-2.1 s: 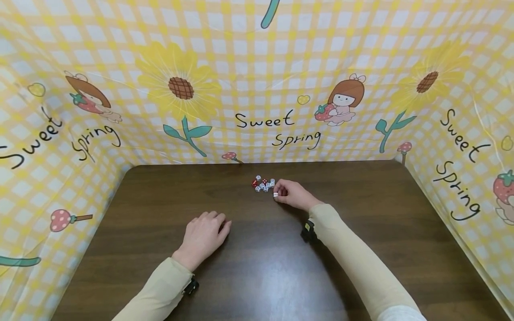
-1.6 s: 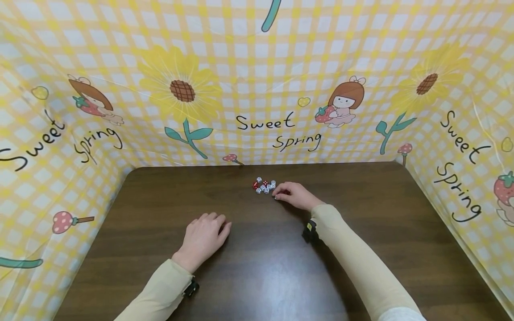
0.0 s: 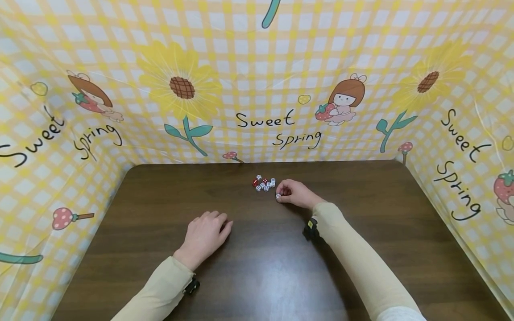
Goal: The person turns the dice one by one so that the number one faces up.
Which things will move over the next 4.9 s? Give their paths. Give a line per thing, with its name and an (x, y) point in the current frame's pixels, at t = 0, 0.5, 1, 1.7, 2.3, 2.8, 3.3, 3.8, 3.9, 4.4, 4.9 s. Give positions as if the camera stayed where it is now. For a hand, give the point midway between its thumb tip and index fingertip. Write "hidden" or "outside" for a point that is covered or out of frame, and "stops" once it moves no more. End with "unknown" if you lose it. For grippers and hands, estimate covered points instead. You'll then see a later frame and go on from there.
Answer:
small white die: (279, 196) (278, 197) (279, 196) (280, 216) (281, 222) stops
left hand: (220, 223) (220, 222) (223, 223) (231, 222) (238, 210) (247, 190) stops
right hand: (269, 197) (269, 197) (270, 198) (271, 218) (272, 223) stops

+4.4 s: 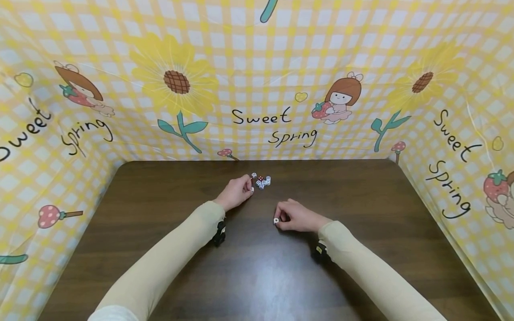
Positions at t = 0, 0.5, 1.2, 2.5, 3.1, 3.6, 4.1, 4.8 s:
small white die: (276, 220) (276, 220) (276, 220) (276, 220) (275, 220) (272, 220) (264, 221) (264, 220)
small white die: (251, 189) (252, 189) (251, 190) (254, 212) (256, 219) stops
left hand: (243, 190) (245, 187) (245, 190) (246, 212) (248, 220) stops
right hand: (268, 222) (268, 221) (268, 221) (268, 221) (266, 222) (264, 221) (256, 222) (256, 221)

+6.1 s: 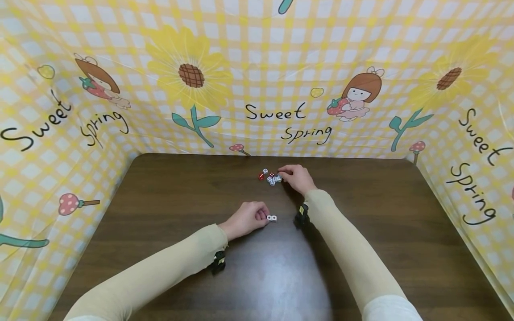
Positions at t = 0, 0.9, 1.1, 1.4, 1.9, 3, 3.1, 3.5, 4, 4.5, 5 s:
small white die: (279, 175) (283, 175) (283, 175) (284, 176) (285, 177) (287, 185) (287, 187) (287, 196) (283, 212) (279, 217) (279, 217)
right hand: (270, 172) (275, 172) (274, 174) (274, 177) (277, 176) (277, 186) (278, 188) (278, 198) (273, 213) (270, 219) (270, 219)

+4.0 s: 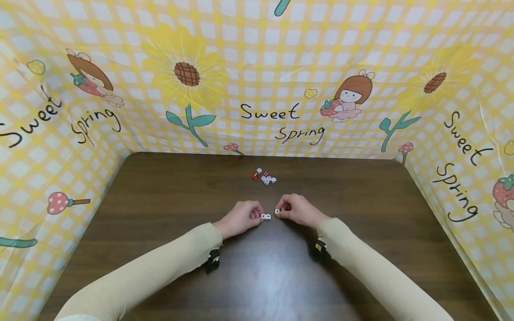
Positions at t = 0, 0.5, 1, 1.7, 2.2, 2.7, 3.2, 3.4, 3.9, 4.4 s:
small white die: (267, 182) (267, 182) (267, 182) (267, 182) (267, 182) (268, 183) (265, 187) (264, 186) (263, 188) (262, 191)
left hand: (254, 218) (254, 218) (254, 217) (254, 208) (258, 182) (260, 181) (257, 187) (257, 186) (256, 188) (254, 192)

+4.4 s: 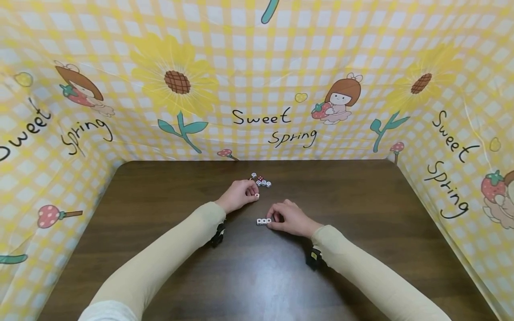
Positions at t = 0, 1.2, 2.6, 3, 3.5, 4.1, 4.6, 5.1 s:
small white die: (257, 195) (252, 218) stops
left hand: (249, 196) (244, 219) stops
right hand: (260, 221) (260, 221) (259, 221) (258, 221) (262, 197) (259, 182) (260, 186) (261, 186)

